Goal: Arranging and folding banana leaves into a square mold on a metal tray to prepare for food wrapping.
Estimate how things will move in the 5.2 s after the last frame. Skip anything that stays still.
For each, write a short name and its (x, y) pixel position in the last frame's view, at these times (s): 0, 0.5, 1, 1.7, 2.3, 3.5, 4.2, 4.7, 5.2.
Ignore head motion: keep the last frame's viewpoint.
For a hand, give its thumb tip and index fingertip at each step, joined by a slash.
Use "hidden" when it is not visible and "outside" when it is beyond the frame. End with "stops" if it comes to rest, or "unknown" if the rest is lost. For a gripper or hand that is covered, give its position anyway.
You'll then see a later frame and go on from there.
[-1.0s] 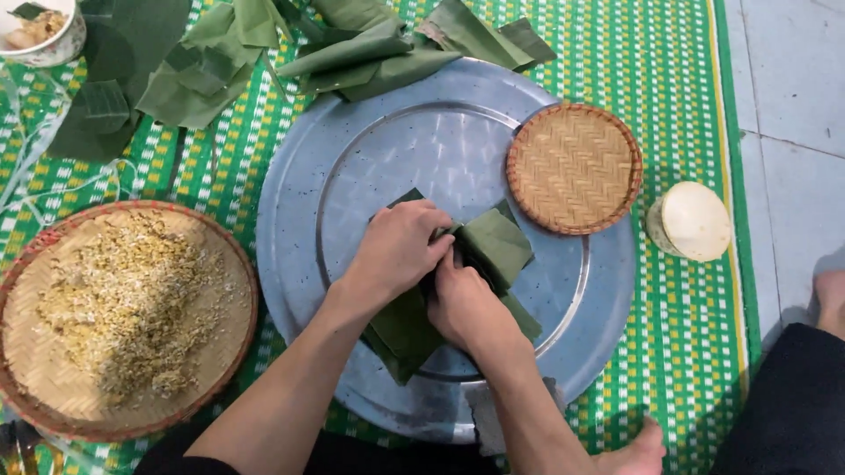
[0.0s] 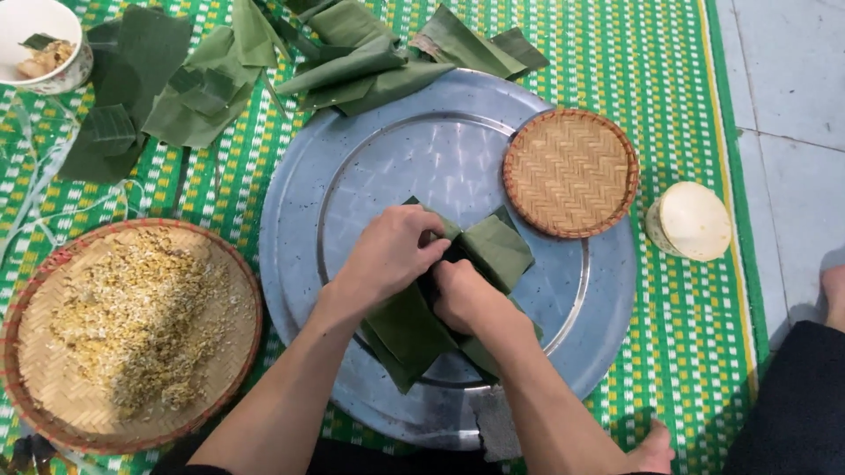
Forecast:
left hand: (442, 244)/(443, 241) (440, 246)/(444, 245) (440, 247)/(447, 245) (441, 246)/(446, 245) (440, 244)/(448, 245) (435, 262)/(443, 237) (446, 248)/(460, 234) (443, 245)/(453, 225) (434, 247)/(449, 235)
right hand: (429, 304)/(444, 294) (423, 287)/(436, 299) (430, 297)/(437, 302) (443, 300)/(434, 303) (449, 292)/(428, 297) (591, 292)/(577, 279) (639, 354)/(643, 357) (642, 357)/(651, 364) (645, 357)/(651, 365)

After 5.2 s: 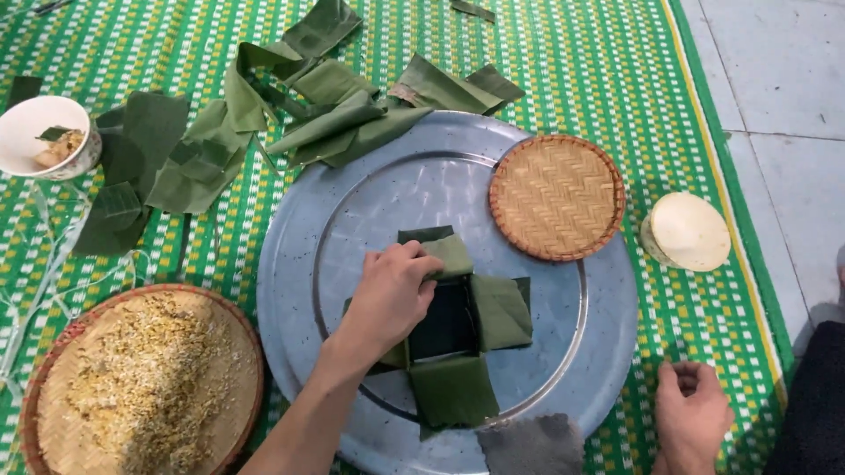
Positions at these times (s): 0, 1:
right hand: (666, 370)/(675, 378) (665, 355)/(673, 351)

